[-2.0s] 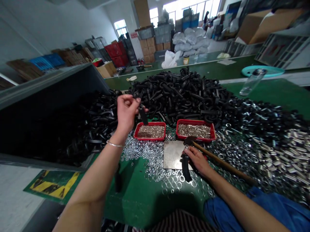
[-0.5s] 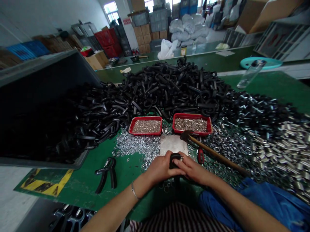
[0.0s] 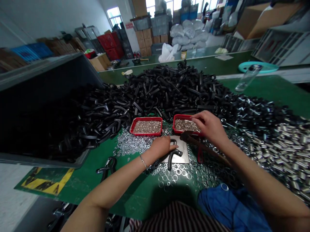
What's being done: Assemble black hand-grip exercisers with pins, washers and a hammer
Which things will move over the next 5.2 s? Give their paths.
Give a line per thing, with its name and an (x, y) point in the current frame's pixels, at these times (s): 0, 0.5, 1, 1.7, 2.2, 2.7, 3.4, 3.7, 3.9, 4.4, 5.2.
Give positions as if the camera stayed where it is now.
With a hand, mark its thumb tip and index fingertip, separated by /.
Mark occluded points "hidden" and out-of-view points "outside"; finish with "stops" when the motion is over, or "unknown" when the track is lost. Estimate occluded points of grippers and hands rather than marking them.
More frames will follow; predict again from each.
wooden-handled hammer: (215, 153) (215, 153) (215, 153) (215, 153) (215, 153) (213, 154) (202, 154) (213, 159) (243, 161) (237, 161) (237, 161)
red-handled screwdriver: (200, 156) (200, 156) (200, 156) (200, 156) (200, 156) (200, 156) (200, 156) (200, 156) (200, 156) (198, 156) (184, 133)
black hooked grip handle: (167, 146) (165, 147) (165, 147) (170, 142) (170, 142) (171, 142) (169, 144) (171, 143) (174, 149) (179, 151) (179, 152)
black grip handle with spring: (170, 159) (170, 157) (170, 157) (169, 158) (170, 158) (170, 157) (173, 152) (173, 153) (167, 154) (169, 150) (170, 153)
left hand: (177, 146)/(169, 141) (182, 124)/(182, 126) (172, 120)/(172, 120) (168, 144)/(167, 146) (169, 144)/(168, 146) (171, 145)/(170, 146) (174, 155)/(167, 139) (173, 153)/(167, 137) (169, 145)/(165, 137) (172, 153)/(170, 143) (173, 156)/(169, 145)
right hand: (191, 122)/(189, 122) (190, 126)/(191, 127) (198, 121)/(199, 120) (178, 140)/(178, 142) (177, 139)/(177, 140) (193, 146)/(199, 143) (188, 148)/(190, 149) (200, 153)/(202, 157) (225, 153)/(229, 157) (205, 150)/(195, 148) (176, 137)/(177, 137)

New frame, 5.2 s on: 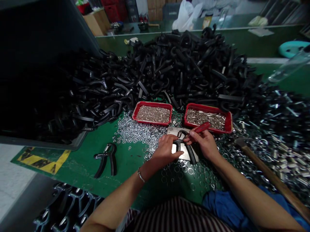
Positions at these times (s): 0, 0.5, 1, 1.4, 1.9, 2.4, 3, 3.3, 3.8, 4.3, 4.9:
red-handled screwdriver: (200, 129) (189, 137) (206, 131) (205, 133) (191, 133) (198, 129) (188, 136) (196, 126) (206, 140) stops
left hand: (182, 152)/(179, 139) (182, 153)/(179, 139) (182, 153)/(179, 139) (182, 153)/(179, 139) (182, 152)/(179, 139) (182, 152)/(179, 139) (182, 152)/(179, 140) (181, 150)/(179, 139) (161, 124)/(162, 121) (146, 112)/(147, 113) (156, 130)/(157, 130)
right hand: (191, 132)/(191, 132) (182, 139)/(183, 139) (197, 133)/(195, 130) (195, 136)/(194, 134) (184, 139)/(185, 138) (189, 134)/(189, 132) (182, 138)/(183, 137) (190, 135)/(182, 137) (212, 137)/(212, 132) (159, 116)/(159, 118) (186, 124)/(187, 125)

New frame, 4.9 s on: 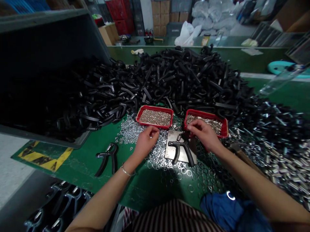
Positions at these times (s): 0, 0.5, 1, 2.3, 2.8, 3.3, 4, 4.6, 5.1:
wooden-handled hammer: (257, 171) (257, 171) (257, 171) (282, 180) (286, 184) (308, 204) (280, 194) (230, 155) (225, 157)
left hand: (158, 131)/(159, 131) (171, 142)/(171, 141) (171, 141)/(172, 141) (182, 143)/(181, 144) (181, 144)/(180, 144) (179, 141)/(179, 143) (181, 144)/(180, 140) (153, 114)/(152, 115) (181, 132)/(181, 133)
right hand: (187, 126)/(187, 127) (184, 144)/(183, 144) (184, 144)/(183, 144) (248, 164)/(245, 159) (246, 167)/(248, 167) (253, 165)/(245, 170) (240, 180)/(235, 185) (204, 151)/(203, 155) (207, 147)/(204, 154)

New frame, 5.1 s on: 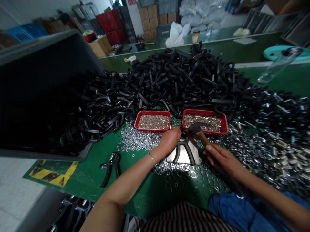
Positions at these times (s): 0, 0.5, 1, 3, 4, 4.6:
wooden-handled hammer: (217, 161) (226, 164) (225, 163) (240, 176) (256, 181) (256, 181)
black hooked grip handle: (189, 151) (192, 157) (191, 157) (118, 167) stops
black grip handle with spring: (177, 152) (180, 158) (180, 157) (108, 171) (107, 174) (107, 174)
metal spring with sleeve: hidden hidden hidden hidden (249, 117) (205, 131)
left hand: (180, 134)/(179, 135) (180, 137)/(181, 139) (180, 141)/(180, 142) (120, 159)/(121, 153) (183, 142)/(180, 139) (192, 136)/(190, 134)
right hand: (206, 147)/(204, 154) (215, 151)/(210, 157) (213, 153)/(210, 160) (229, 172)/(221, 162) (248, 119)/(247, 118) (207, 130)/(206, 131)

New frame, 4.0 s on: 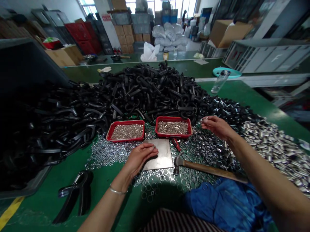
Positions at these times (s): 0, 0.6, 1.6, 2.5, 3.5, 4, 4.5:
black grip handle: hidden hidden hidden (55, 127) (148, 154) (146, 154) (157, 149)
metal spring with sleeve: (204, 121) (171, 135) (160, 141) (164, 134) (145, 144) (142, 142) (154, 141)
left hand: (154, 148)/(153, 146) (162, 141)/(162, 139) (137, 146)/(141, 141) (69, 126)/(60, 124) (149, 146)/(150, 149) (150, 142)/(151, 145) (159, 140)/(159, 143)
right hand: (203, 121)/(204, 121) (172, 134)/(173, 135) (162, 142)/(162, 137) (164, 135)/(165, 132) (158, 154)/(158, 152) (159, 171)/(160, 173) (164, 147)/(163, 147)

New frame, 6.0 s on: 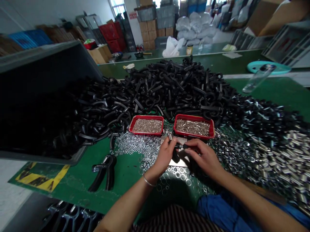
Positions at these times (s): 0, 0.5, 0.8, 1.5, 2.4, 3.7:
metal spring with sleeve: (170, 137) (173, 137) (171, 139) (168, 141) (182, 146) (179, 146)
left hand: (176, 138)/(178, 142) (177, 139)/(176, 143) (176, 141)/(174, 144) (173, 144)/(174, 146) (183, 125)/(184, 126) (170, 143)/(169, 145)
right hand: (187, 149)/(187, 145) (181, 146)/(182, 149) (179, 149)/(179, 153) (177, 157)/(178, 152) (197, 147)/(193, 146) (197, 150)/(200, 159)

